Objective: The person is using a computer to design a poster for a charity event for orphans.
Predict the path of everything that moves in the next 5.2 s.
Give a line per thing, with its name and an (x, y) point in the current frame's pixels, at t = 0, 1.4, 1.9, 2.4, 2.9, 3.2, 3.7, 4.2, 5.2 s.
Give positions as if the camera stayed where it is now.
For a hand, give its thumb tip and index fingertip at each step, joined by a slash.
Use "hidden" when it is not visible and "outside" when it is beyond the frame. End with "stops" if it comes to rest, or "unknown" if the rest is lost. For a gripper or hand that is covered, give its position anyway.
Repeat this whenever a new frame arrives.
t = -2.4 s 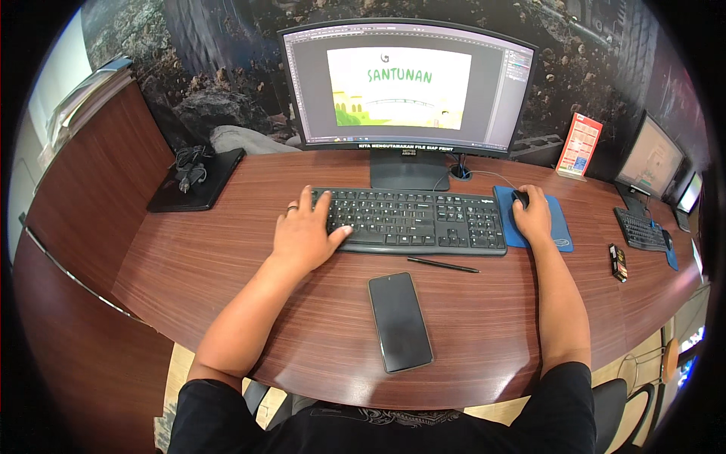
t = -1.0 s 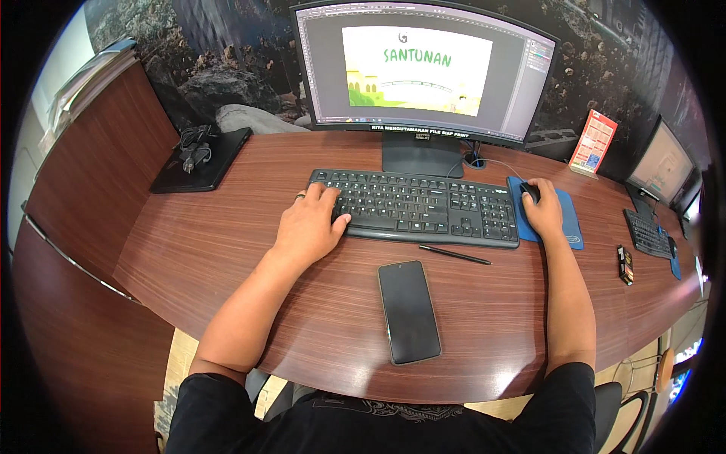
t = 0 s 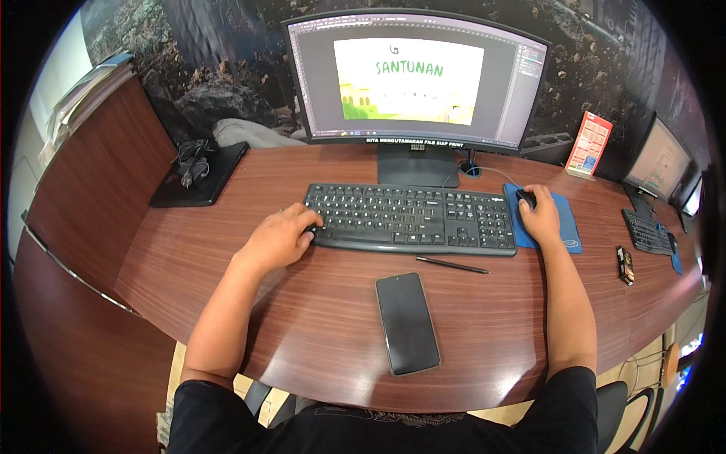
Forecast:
left hand: (309, 234)/(317, 223) (318, 247)/(326, 231) stops

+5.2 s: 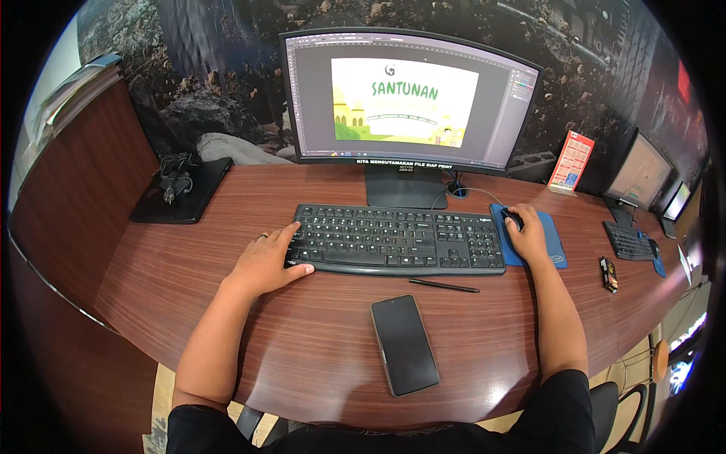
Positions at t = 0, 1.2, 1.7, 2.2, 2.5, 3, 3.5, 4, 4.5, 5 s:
left hand: (310, 271)/(293, 223) (312, 270)/(295, 227) (314, 269)/(299, 226) (314, 269)/(298, 226) (313, 269)/(297, 226) (313, 268)/(300, 229) (302, 262)/(309, 245) (302, 260)/(309, 249) (311, 258)/(306, 248) (318, 261)/(295, 235)

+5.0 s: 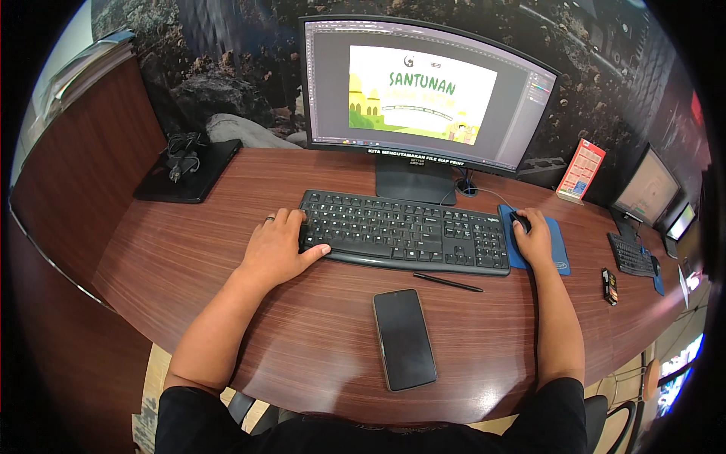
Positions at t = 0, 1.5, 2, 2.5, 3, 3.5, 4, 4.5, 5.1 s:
left hand: (323, 249)/(301, 220) (324, 257)/(300, 217) (351, 264)/(348, 227) (360, 263)/(355, 214) (365, 244)/(350, 209) (315, 241)/(295, 230) stops

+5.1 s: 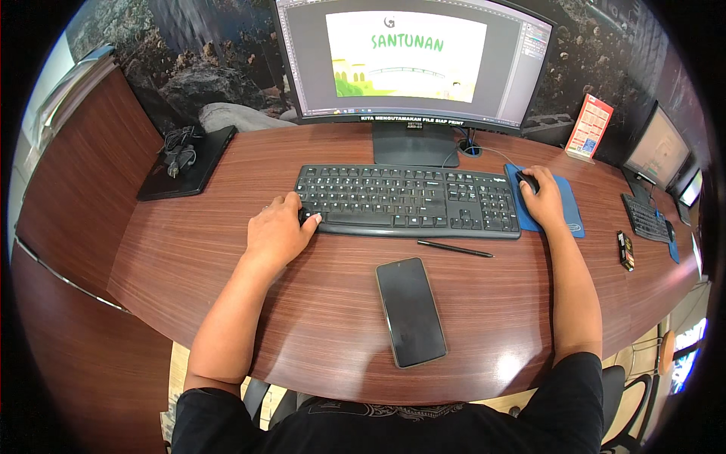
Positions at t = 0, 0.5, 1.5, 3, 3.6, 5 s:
left hand: (315, 218)/(294, 209) (315, 217)/(293, 208) (316, 217)/(294, 209) (311, 213)/(287, 203) (326, 233)/(293, 196) (324, 227)/(292, 185)

